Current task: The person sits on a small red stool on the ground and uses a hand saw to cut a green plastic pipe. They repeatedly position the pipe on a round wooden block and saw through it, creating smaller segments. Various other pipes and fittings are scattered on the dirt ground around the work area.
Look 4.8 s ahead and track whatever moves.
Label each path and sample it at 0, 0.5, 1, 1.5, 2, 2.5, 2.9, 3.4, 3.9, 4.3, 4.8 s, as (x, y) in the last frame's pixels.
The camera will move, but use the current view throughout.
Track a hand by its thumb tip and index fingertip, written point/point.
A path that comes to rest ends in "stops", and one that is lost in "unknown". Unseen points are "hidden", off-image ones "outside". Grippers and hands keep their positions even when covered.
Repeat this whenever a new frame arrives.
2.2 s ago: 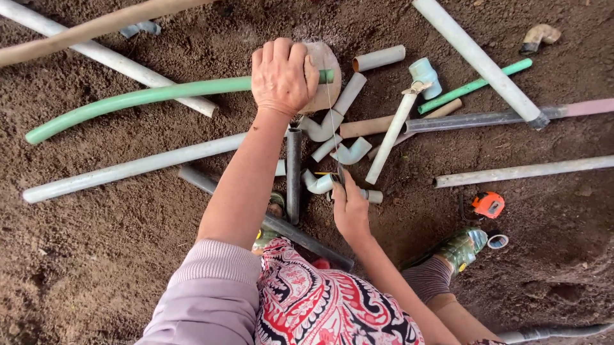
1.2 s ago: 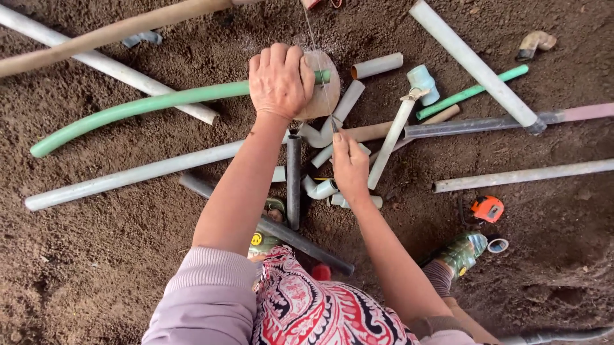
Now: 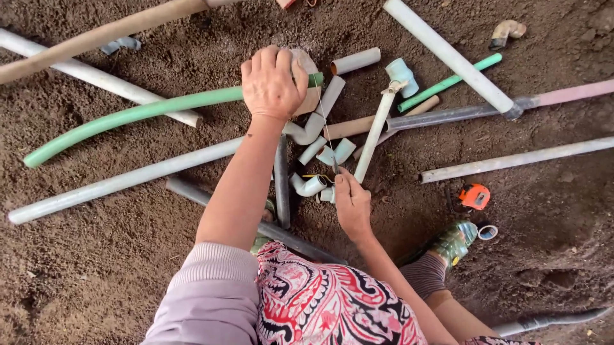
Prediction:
thin-bladed hand saw: (329, 139) (311, 69) (327, 141) (313, 77) (327, 144) (313, 77) (326, 136) (325, 142) (327, 129) (318, 100) (320, 105)
right hand: (340, 178)/(337, 169) (324, 110)/(318, 107) (337, 187)/(337, 177) (325, 127)/(319, 123) (337, 190)/(337, 179) (324, 125)/(317, 127) (334, 174)/(331, 165) (331, 185)/(330, 178) (334, 163)/(327, 164) (326, 142)/(318, 147) (327, 143)/(323, 145)

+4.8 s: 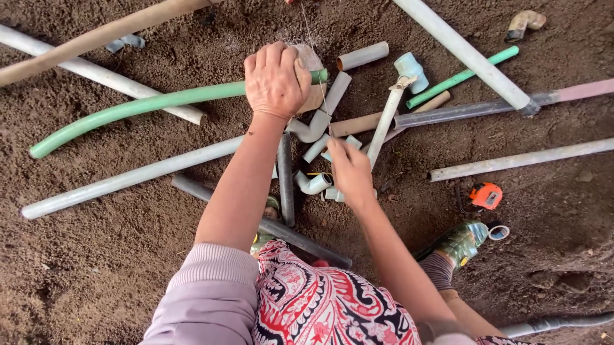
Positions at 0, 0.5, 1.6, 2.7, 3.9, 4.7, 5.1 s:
long curved green plastic pipe: (174, 99) (173, 98) (170, 98) (167, 96) (157, 106) stops
thin-bladed hand saw: (324, 101) (331, 132) (333, 138) (330, 138) (328, 145) (327, 149) (319, 105)
left hand: (299, 60)/(293, 59) (300, 60)/(293, 57) (302, 62)/(293, 59) (298, 63)/(291, 62) (273, 95)/(273, 74) (300, 86)/(295, 75) (297, 86)/(291, 75)
right hand: (330, 140)/(327, 142) (337, 166)/(330, 164) (340, 178)/(333, 174) (333, 174)/(326, 171) (333, 192)/(340, 175) (335, 190)/(340, 170) (325, 157)/(331, 135)

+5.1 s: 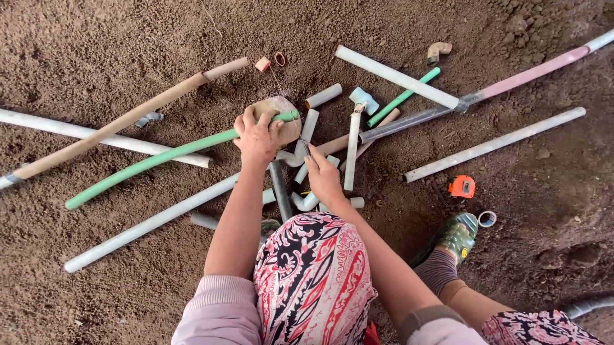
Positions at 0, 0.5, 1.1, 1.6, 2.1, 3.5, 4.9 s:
thin-bladed hand saw: (296, 125) (310, 159) (301, 142) (304, 137) (298, 129) (316, 170) (298, 128)
right hand: (308, 160)/(311, 147) (320, 189)/(324, 173) (314, 178)/(318, 164) (314, 168)/(318, 153) (308, 162)/(313, 148) (326, 198)/(330, 181) (308, 158)/(315, 146)

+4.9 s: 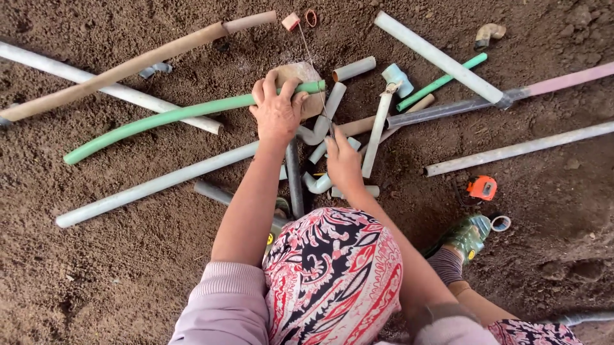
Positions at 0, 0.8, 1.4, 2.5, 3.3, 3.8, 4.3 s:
thin-bladed hand saw: (322, 103) (336, 152) (317, 88) (322, 105) (337, 148) (337, 144) (320, 94)
right hand: (329, 139)/(337, 127) (339, 186)/(348, 172) (322, 124)/(331, 113) (327, 142)/(334, 128) (346, 195)/(351, 174) (348, 182)/(350, 171) (333, 130)/(336, 119)

